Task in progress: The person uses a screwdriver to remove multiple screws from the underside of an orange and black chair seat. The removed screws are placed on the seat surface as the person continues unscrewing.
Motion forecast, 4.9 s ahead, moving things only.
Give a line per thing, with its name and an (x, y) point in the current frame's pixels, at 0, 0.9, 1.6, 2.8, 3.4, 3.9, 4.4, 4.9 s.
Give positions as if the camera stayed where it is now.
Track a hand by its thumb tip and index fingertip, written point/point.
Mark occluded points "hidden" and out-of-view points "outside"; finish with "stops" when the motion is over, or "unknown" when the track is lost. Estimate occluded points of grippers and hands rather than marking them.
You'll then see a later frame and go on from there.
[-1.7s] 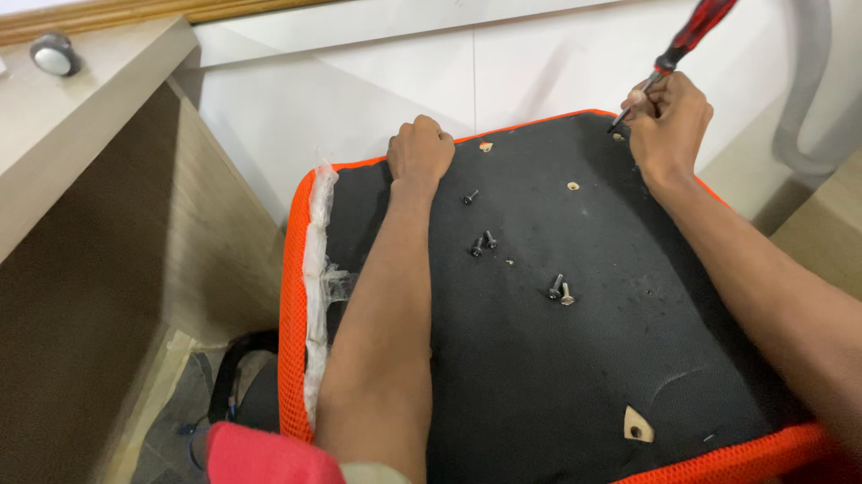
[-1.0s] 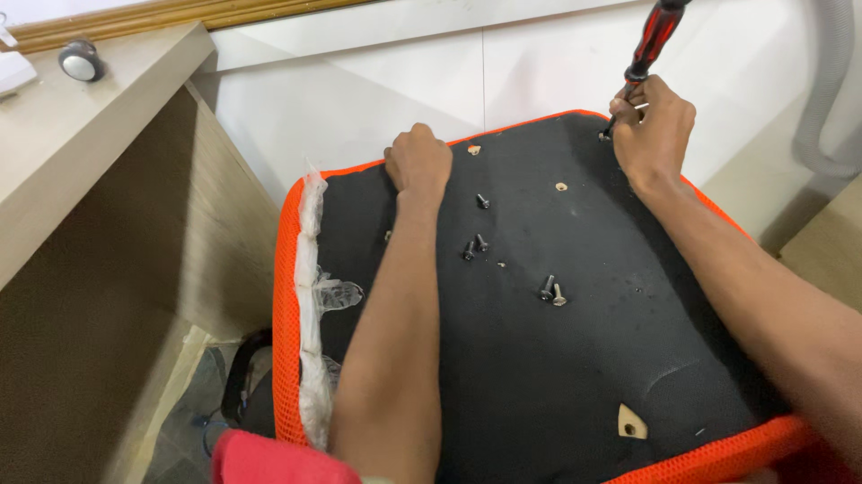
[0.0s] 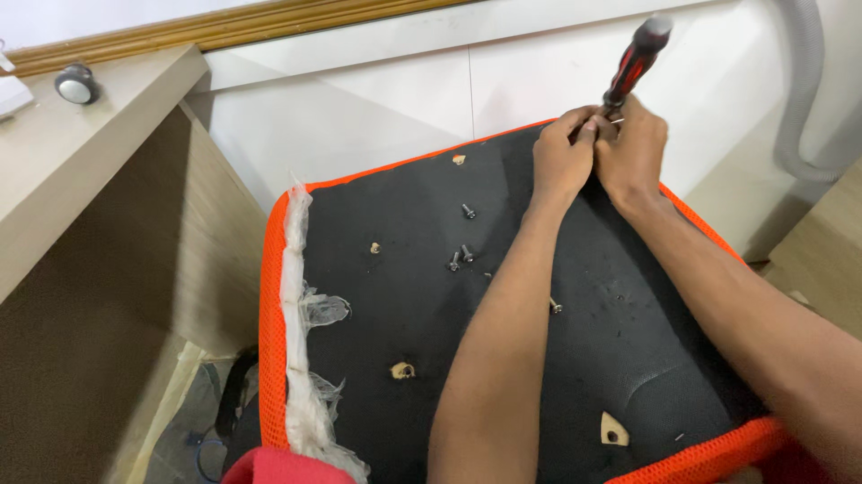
red and black screwdriver: (625, 81) (644, 66) (611, 68) (601, 65) (599, 67) (590, 68) (580, 71) (589, 66)
left hand: (592, 122)/(596, 110) (557, 150)/(566, 117) (591, 119)/(576, 104) (598, 87)/(603, 67) (602, 97)/(592, 84) (588, 103)/(581, 105) stops
right hand: (604, 120)/(609, 109) (609, 109)/(607, 111) (597, 119)/(593, 116) (587, 110)/(581, 112) (590, 114)/(591, 114) (583, 127)/(583, 119) (587, 119)/(585, 119) (588, 120)/(589, 116)

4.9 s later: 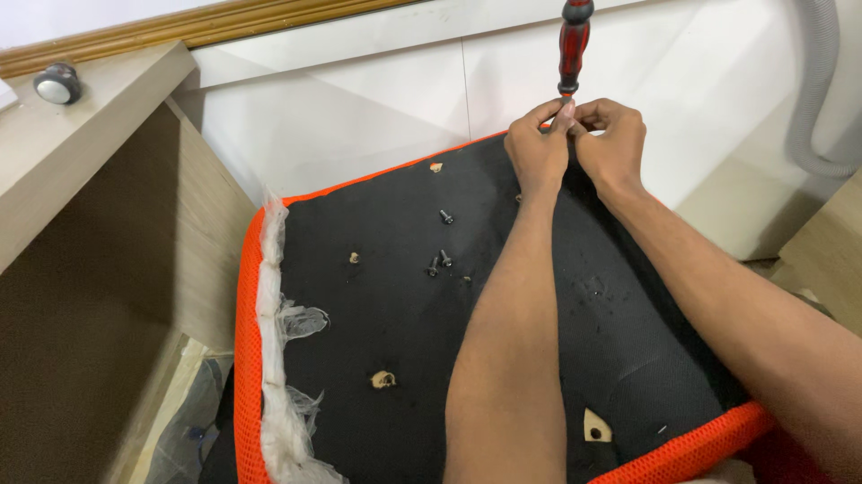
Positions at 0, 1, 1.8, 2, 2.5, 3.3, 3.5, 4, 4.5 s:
red and black screwdriver: (570, 67) (593, 69) (580, 68) (578, 67) (575, 68) (586, 69) (581, 68) (591, 70) (593, 69)
left hand: (571, 105)/(565, 104) (570, 121)/(569, 117) (564, 121)/(559, 120) (565, 120)/(564, 122) (560, 122)/(560, 117) (565, 123)/(565, 120) (563, 124)/(563, 121) (573, 123)/(566, 120) (568, 124)/(571, 114)
right hand: (570, 121)/(571, 118) (573, 103)/(585, 97) (565, 107)/(577, 108) (565, 107)/(569, 105) (567, 108)/(567, 104) (568, 110)/(567, 108) (568, 112)/(567, 106) (570, 111)/(582, 108) (577, 108)/(571, 104)

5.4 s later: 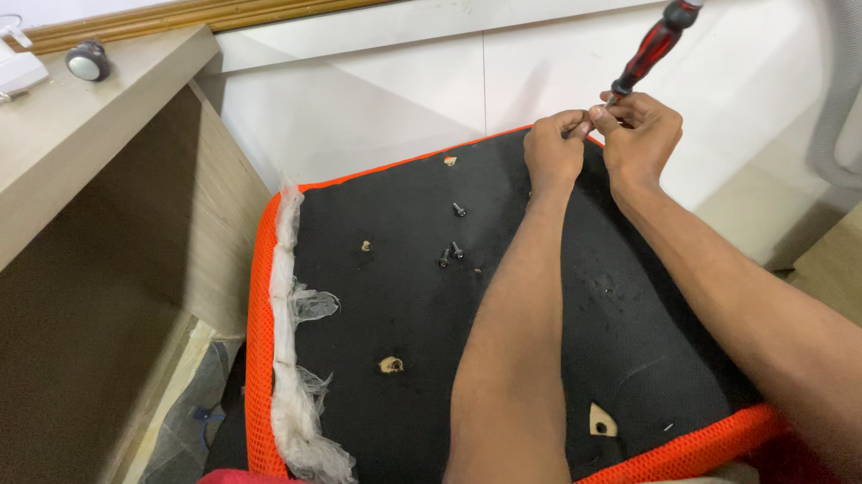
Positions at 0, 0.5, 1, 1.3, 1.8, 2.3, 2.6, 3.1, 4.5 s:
red and black screwdriver: (634, 73) (626, 68) (614, 65) (607, 66) (599, 61) (605, 66) (607, 63) (632, 73) (606, 64)

